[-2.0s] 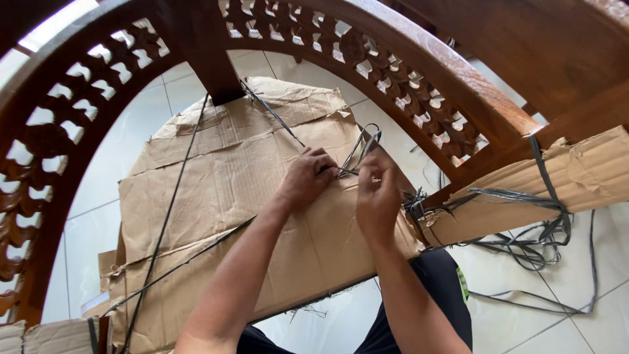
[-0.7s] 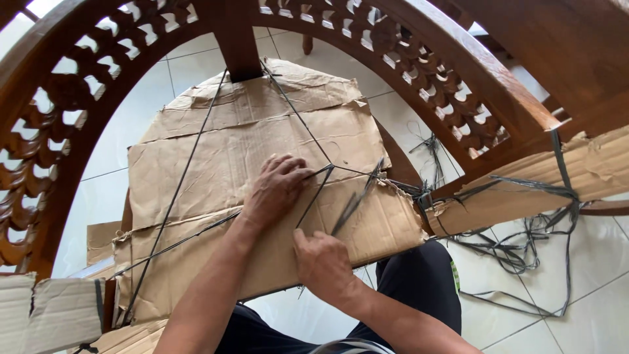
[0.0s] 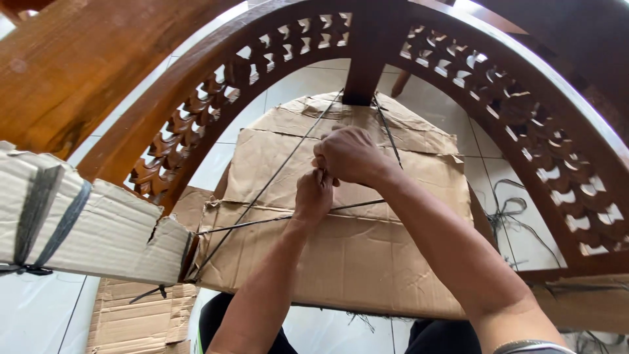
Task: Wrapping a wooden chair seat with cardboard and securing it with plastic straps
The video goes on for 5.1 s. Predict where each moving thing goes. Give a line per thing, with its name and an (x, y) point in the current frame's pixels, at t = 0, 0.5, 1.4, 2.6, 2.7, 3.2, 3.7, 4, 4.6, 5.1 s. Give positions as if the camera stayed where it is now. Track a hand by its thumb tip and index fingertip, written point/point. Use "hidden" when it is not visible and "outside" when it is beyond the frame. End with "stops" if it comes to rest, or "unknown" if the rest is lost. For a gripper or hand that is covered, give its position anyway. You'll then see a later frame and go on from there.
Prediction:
black plastic strap: (339, 182) (313, 163) (332, 165) (407, 303) (410, 305) (423, 313) (413, 317) stops
left hand: (329, 169)/(336, 182) (301, 146)/(300, 160) (333, 151)/(329, 156) (394, 344)/(398, 333) (400, 351)/(402, 339) (385, 335)/(387, 315) (397, 332)/(394, 321) (410, 330)/(412, 322) (424, 319)/(422, 328) (419, 320)/(420, 319)
right hand: (320, 160)/(330, 161) (318, 169)/(316, 167) (340, 179)/(335, 179) (398, 344)/(393, 332) (402, 342)/(397, 331) (424, 331)/(414, 330) (415, 343)/(405, 343) (412, 345)/(405, 349) (409, 330)/(398, 333) (423, 329)/(422, 324)

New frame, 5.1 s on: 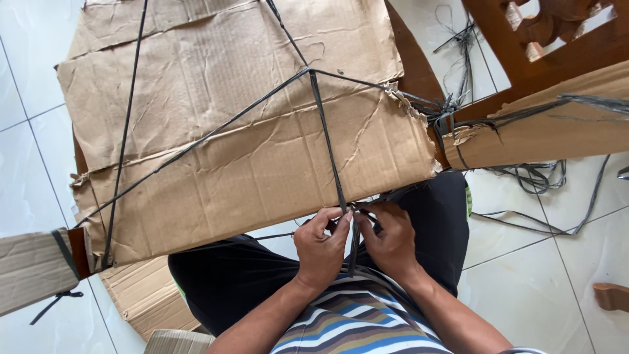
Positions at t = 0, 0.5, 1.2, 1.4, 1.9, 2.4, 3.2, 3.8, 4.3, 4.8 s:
left hand: (347, 211)/(348, 210) (351, 221)/(337, 208) (345, 223)/(345, 209) (346, 224)/(351, 211) (343, 229)/(359, 212) (353, 237)/(353, 227) (358, 219)/(357, 223) (361, 216)/(356, 227) (360, 225)/(358, 214) (369, 220)/(362, 202)
right hand: (360, 214)/(360, 208) (359, 223)/(354, 210) (362, 223)/(366, 223) (365, 226)/(366, 227) (369, 241)/(371, 241) (364, 254)/(363, 261) (393, 226)/(392, 216) (365, 219)/(371, 214) (372, 232)/(376, 236) (370, 245)/(370, 261)

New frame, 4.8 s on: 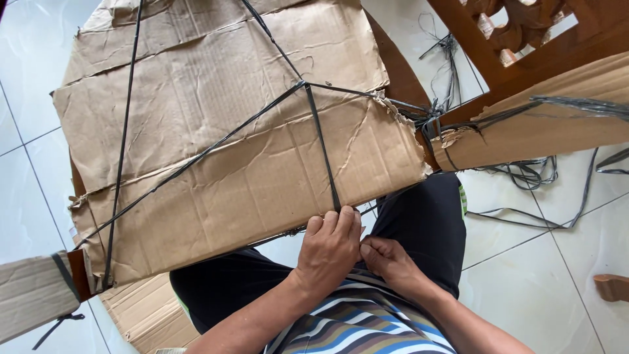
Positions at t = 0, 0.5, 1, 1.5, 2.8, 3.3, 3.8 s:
black plastic strap: (337, 205) (332, 191) (331, 165) (329, 144) stops
left hand: (357, 223)/(349, 206) (364, 224)/(368, 203) (373, 246)/(352, 183) (295, 206)/(261, 162) (222, 232)/(178, 188) (221, 228)/(179, 181) (178, 175)/(134, 125)
right hand: (361, 248)/(362, 264) (351, 237)/(352, 237) (388, 284)/(369, 280) (444, 180)/(434, 157) (309, 206)/(306, 147) (358, 151)/(353, 145) (272, 140)/(272, 79)

